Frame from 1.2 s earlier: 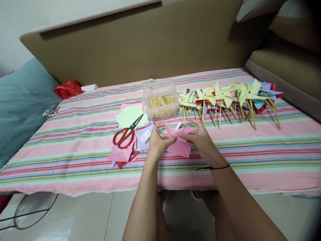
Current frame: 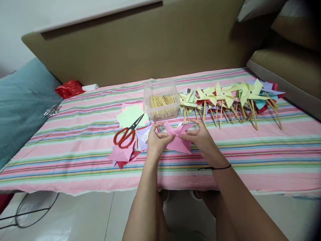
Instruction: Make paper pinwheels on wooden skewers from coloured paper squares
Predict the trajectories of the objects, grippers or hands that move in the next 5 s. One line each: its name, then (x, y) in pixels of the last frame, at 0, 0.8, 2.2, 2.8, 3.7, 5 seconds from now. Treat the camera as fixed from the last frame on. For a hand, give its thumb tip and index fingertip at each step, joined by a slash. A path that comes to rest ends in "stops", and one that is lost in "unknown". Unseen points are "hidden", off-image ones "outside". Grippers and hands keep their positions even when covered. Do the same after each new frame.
pink paper pinwheel: (178, 138) (171, 132) (174, 127) (177, 127) (179, 136) (157, 131)
left hand: (177, 134)/(165, 126) (172, 130)/(159, 125) (176, 127)/(163, 127) (179, 127)/(165, 127) (179, 136)/(166, 127) (157, 130)/(144, 127)
right hand: (179, 136)/(190, 119) (184, 128)/(188, 121) (176, 129)/(179, 131) (178, 129)/(180, 129) (178, 137)/(183, 141) (181, 130)/(179, 134)

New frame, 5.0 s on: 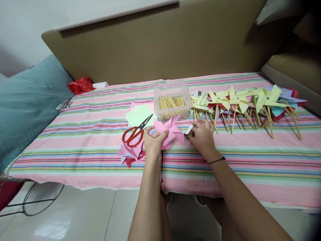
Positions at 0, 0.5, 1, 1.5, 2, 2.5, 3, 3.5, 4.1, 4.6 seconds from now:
pink paper pinwheel: (169, 132) (173, 131) (181, 131) (181, 131) (181, 131) (183, 130) (184, 130) (185, 131) (186, 134) (188, 135)
metal thumbtack: hidden (200, 128) (200, 127) (188, 132) (186, 132) (186, 132) (187, 132) hidden hidden hidden
left hand: (169, 130)/(155, 127) (175, 130)/(160, 126) (182, 129)/(165, 126) (186, 131)/(167, 125) (186, 131)/(167, 125) (186, 132)/(169, 126) (186, 133)/(169, 126) (186, 133)/(169, 125) (188, 135)/(171, 124) (188, 136)/(172, 125)
right hand: (191, 132)/(189, 136) (205, 126)/(209, 129) (200, 126)/(201, 126) (189, 132)/(189, 132) (188, 132)/(187, 132) (188, 132)/(188, 133) (188, 133)/(189, 133) (189, 134)/(200, 126) stops

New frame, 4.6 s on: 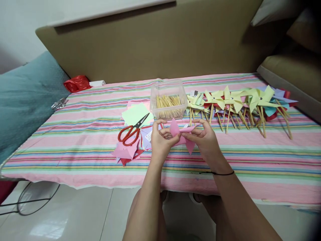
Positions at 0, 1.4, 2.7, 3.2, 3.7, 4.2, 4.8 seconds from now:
pink paper pinwheel: (182, 134) (176, 132) (162, 132) (162, 132) (158, 130) (174, 131) (187, 140)
wooden skewer: hidden hidden hidden hidden (173, 101) (186, 128) (195, 140)
left hand: (182, 135)/(166, 124) (179, 132)/(162, 123) (159, 130)/(150, 122) (159, 129)/(151, 121) (157, 127)/(150, 120) (175, 127)/(166, 118) (186, 132)/(172, 120)
right hand: (183, 134)/(194, 123) (181, 133)/(188, 121) (164, 105)/(167, 102) (167, 108)/(169, 108) (170, 101)/(167, 103) (188, 132)/(186, 138) (194, 142)/(189, 143)

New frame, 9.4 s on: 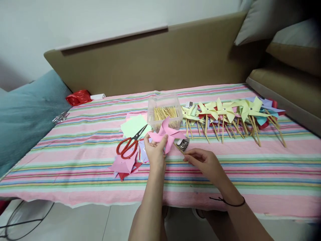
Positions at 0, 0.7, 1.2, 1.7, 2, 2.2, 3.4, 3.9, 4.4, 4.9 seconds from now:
pink paper pinwheel: (167, 135) (165, 135) (200, 106) (195, 107) stops
purple paper square: (143, 153) (143, 153) (143, 153) (143, 153) (143, 153) (143, 153) (143, 149) (160, 133) (169, 130) (171, 142)
wooden skewer: (180, 151) (179, 151) (202, 124) (196, 122) (198, 126) stops
small white labelled box: (149, 147) (149, 147) (149, 147) (149, 147) (149, 147) (149, 147) (130, 143) (150, 146) stops
metal thumbtack: (176, 127) (191, 114) (200, 106) (194, 107) stops
left hand: (168, 134)/(154, 132) (165, 133)/(150, 131) (151, 131)/(152, 128) (140, 137)/(143, 135) (143, 138)/(137, 137) (144, 141)/(140, 141) (133, 141)/(134, 144) (154, 147)/(151, 145) (155, 146)/(149, 140) (155, 153)/(150, 141)
right hand: (185, 156)/(184, 158) (184, 157)/(183, 160) (202, 132)/(202, 134) (197, 126)/(198, 131) (199, 129)/(199, 131) (204, 130)/(204, 131) (162, 152)/(160, 154) (176, 140)/(178, 142) (185, 137)/(188, 133) (191, 140)/(190, 138)

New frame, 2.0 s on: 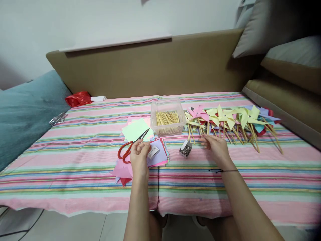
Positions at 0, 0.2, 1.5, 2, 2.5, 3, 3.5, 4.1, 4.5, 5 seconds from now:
purple paper square: (157, 153) (157, 153) (149, 154) (170, 138) (180, 135) (184, 147) (188, 155) (184, 151) stops
small white labelled box: (153, 151) (153, 151) (134, 147) (154, 150) stops
left hand: (149, 142)/(142, 141) (148, 145)/(144, 145) (138, 144)/(137, 148) (158, 151)/(154, 149) (159, 151)/(152, 144) (158, 157)/(152, 145) (176, 147)/(177, 142) (180, 149)/(173, 141) (184, 152)/(176, 141) (184, 151)/(177, 143)
right hand: (203, 134)/(202, 136) (208, 135)/(207, 136) (166, 157)/(164, 159) (181, 145)/(183, 146) (190, 142)/(193, 138) (197, 145)/(196, 143) (199, 148)/(196, 150) (194, 154)/(189, 149) (191, 150)/(190, 151) (188, 150)/(195, 143)

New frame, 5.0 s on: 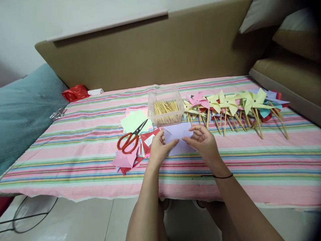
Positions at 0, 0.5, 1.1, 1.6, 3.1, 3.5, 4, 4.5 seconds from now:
purple paper square: (178, 138) (177, 138) (179, 140) (180, 151) (180, 150) (179, 142) (179, 147) (167, 130)
left hand: (180, 140)/(174, 132) (180, 138)/(172, 131) (178, 136)/(172, 133) (175, 139)/(175, 137) (180, 146)/(171, 138) (178, 138)/(164, 134) (180, 142)/(166, 134) (163, 131)/(151, 135)
right hand: (184, 138)/(192, 132) (183, 137)/(192, 127) (184, 138)/(194, 125) (181, 147)/(186, 130) (182, 145)/(188, 127) (180, 140)/(190, 126) (181, 143)/(187, 128) (180, 140)/(179, 129)

